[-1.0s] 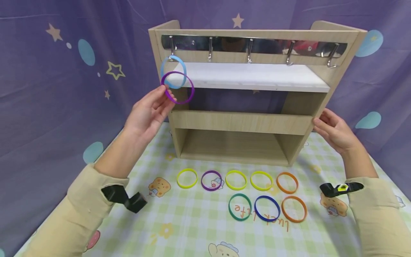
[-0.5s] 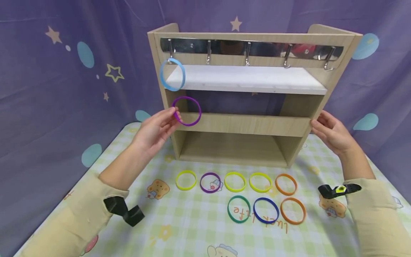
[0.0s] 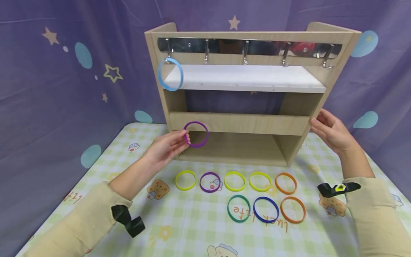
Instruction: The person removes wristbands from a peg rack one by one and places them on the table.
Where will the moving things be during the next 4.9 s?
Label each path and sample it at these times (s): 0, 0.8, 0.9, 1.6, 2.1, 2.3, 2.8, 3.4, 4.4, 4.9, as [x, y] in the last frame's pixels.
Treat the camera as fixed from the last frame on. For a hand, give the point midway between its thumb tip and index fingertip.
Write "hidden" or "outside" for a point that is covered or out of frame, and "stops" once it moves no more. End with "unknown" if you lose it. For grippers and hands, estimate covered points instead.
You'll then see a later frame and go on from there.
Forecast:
purple wristband: [196, 134] [211, 177] [212, 188] [213, 209] stops
left hand: [181, 133] [198, 171] [200, 178] [201, 198] [197, 181] [195, 169] [188, 137] [171, 102] [163, 85] [158, 76]

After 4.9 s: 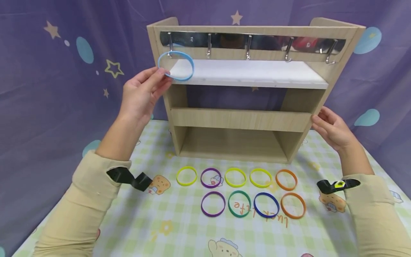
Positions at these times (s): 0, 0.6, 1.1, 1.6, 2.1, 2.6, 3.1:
light blue wristband: [176, 66] [185, 96] [187, 121] [190, 141] [188, 170] [183, 189] hidden
left hand: [161, 70] [166, 89] [171, 116] [176, 135] [177, 160] [171, 180] unknown

